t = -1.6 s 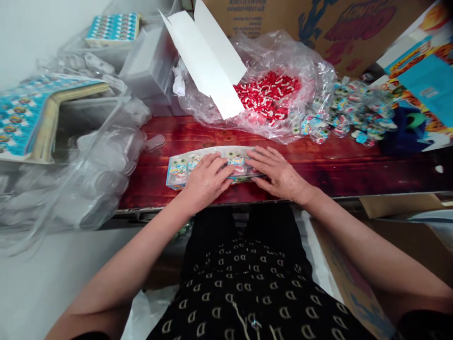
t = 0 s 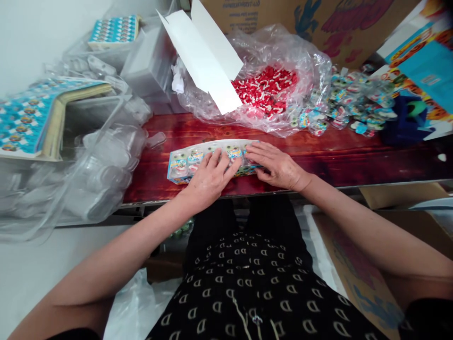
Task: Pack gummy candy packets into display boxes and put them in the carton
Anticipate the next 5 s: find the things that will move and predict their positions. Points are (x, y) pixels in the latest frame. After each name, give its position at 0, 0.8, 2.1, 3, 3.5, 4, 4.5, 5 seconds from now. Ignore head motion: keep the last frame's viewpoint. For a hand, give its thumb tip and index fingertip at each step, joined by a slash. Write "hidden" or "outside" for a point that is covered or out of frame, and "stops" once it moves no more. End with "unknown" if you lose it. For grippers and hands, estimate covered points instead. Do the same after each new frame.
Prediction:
left hand: (223, 175)/(238, 159) (224, 173)/(237, 156) (224, 173)/(236, 162) (248, 171)/(250, 163) (230, 172)/(235, 169) (229, 173)/(234, 170) (228, 173)/(234, 169) (226, 167)/(234, 162)
right hand: (257, 169)/(242, 157) (257, 168)/(243, 158) (258, 167)/(246, 161) (258, 169)/(246, 158) (258, 170)/(247, 161) (249, 151)/(239, 139) (268, 149)/(265, 130) (429, 120)/(421, 119)

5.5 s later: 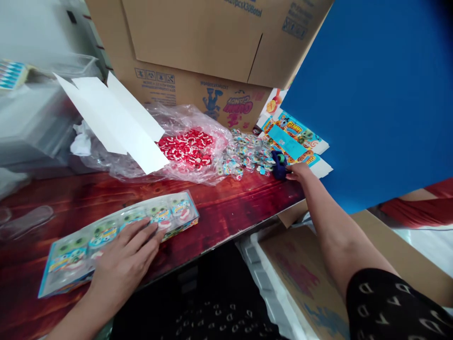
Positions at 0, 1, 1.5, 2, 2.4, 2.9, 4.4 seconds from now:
gummy candy display box with clear lid: (122, 240) (120, 242) (132, 235) (133, 238) (131, 240) (136, 237) (139, 233)
right hand: (283, 164)/(288, 164) (288, 172)/(288, 174) unknown

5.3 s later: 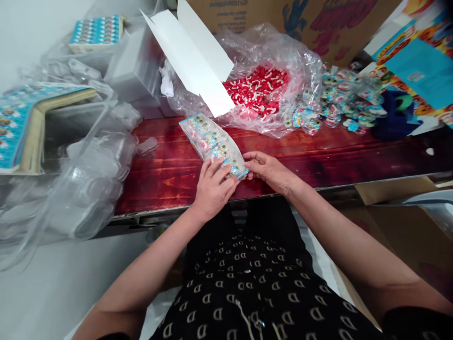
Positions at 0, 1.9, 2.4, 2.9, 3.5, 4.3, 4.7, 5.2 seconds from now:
left hand: (235, 182)/(236, 180) (224, 182)/(230, 178) (224, 183)/(230, 178) (229, 182)/(234, 182) (229, 183)/(232, 174) (227, 185)/(235, 178) (228, 185)/(236, 178) (205, 161)/(197, 144)
right hand: (243, 164)/(243, 158) (422, 109)/(429, 109) unknown

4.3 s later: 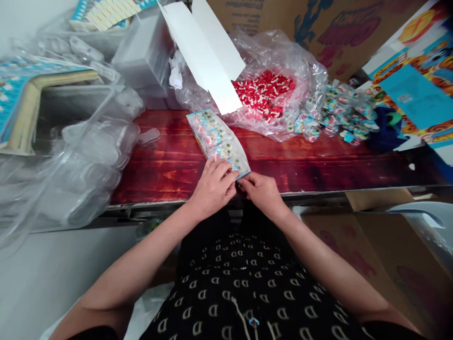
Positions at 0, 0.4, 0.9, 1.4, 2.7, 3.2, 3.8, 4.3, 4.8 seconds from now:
gummy candy display box with clear lid: (219, 146) (218, 145) (217, 150) (201, 161) (208, 158) stops
left hand: (231, 182)/(239, 176) (232, 182)/(240, 176) (210, 157)/(203, 139) (193, 151)/(205, 137) (215, 172)/(215, 157) (217, 173)/(214, 154) (210, 176)/(213, 157) (199, 185)/(198, 167) (200, 185)/(198, 168)
right hand: (239, 179)/(239, 187) (243, 181)/(251, 186) (234, 147)/(231, 142) (212, 175)/(216, 163) (224, 166)/(215, 165) (225, 165)/(217, 165) (224, 167)/(218, 167) (225, 166)/(219, 166) (209, 176)/(205, 176)

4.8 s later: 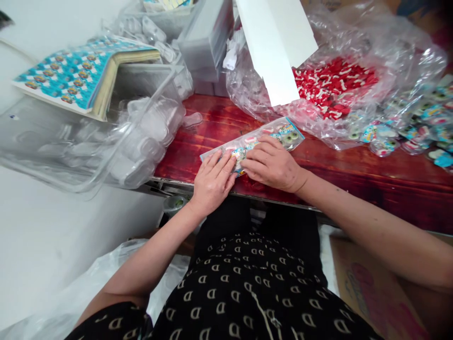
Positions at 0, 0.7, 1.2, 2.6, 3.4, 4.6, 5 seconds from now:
left hand: (235, 175)/(237, 158) (237, 179)/(238, 160) (232, 175)/(242, 161) (232, 173)/(242, 160) (234, 175)/(241, 162) (240, 172)/(246, 156) (256, 164)/(249, 154)
right hand: (247, 169)/(243, 168) (247, 175)/(238, 171) (267, 159)/(257, 156) (274, 157)/(268, 150) (254, 169)/(246, 164) (294, 146)/(286, 144) (294, 147)/(285, 144)

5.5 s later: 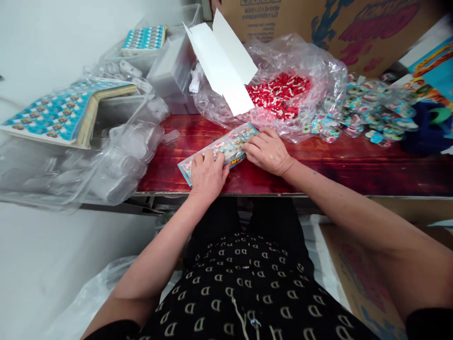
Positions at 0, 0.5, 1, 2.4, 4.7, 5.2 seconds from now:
left hand: (226, 165)/(222, 158) (226, 165)/(223, 157) (226, 165)/(223, 155) (212, 174)/(215, 168) unknown
right hand: (247, 150)/(242, 150) (246, 151)/(247, 157) (249, 156)/(244, 157) (236, 162)/(224, 154) outside outside/(450, 139)

